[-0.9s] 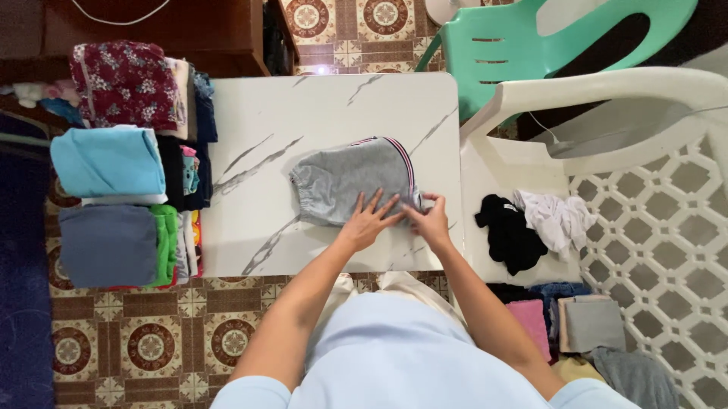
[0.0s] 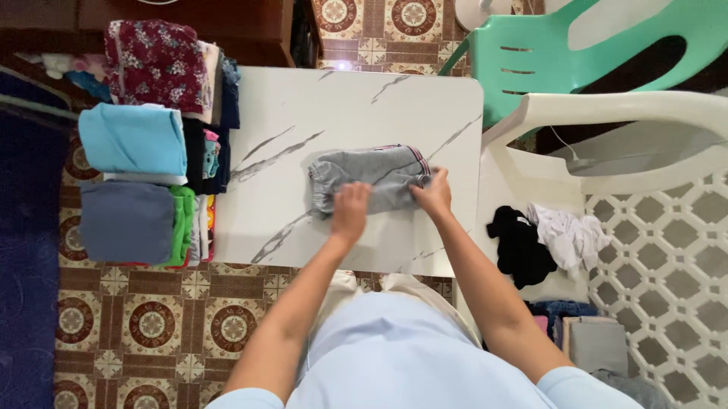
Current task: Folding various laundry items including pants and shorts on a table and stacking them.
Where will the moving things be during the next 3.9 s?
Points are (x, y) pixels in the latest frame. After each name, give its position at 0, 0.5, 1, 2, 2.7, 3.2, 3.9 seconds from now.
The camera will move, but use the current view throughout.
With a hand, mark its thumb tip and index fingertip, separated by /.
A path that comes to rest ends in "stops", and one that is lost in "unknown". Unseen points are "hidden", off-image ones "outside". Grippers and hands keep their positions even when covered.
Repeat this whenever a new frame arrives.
gray shorts with striped trim: (366, 178) (367, 192) (354, 202) (351, 229) (444, 271) (527, 388) (496, 398)
left hand: (360, 204)/(366, 186) (392, 237)/(385, 200) (357, 228)/(359, 239) (324, 214)/(318, 225) (435, 235)/(426, 238) (529, 351)/(517, 342) (491, 379)/(499, 365)
right hand: (410, 186)/(435, 169) (409, 220)/(409, 220) (372, 190)/(384, 173) (365, 219)/(366, 218) (456, 288)/(463, 275) outside/(539, 408) outside

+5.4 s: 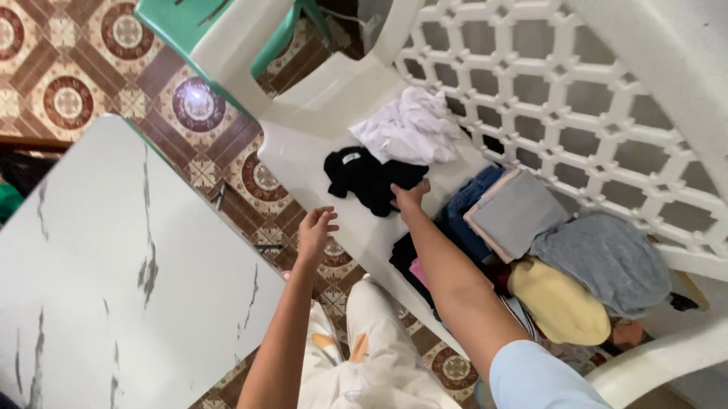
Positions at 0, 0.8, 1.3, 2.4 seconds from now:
black garment: (373, 178) (309, 321) outside outside
left hand: (326, 212)/(331, 208) (255, 283)/(295, 275) outside/(62, 408) outside
right hand: (390, 186)/(417, 180) (345, 339)/(339, 323) outside outside

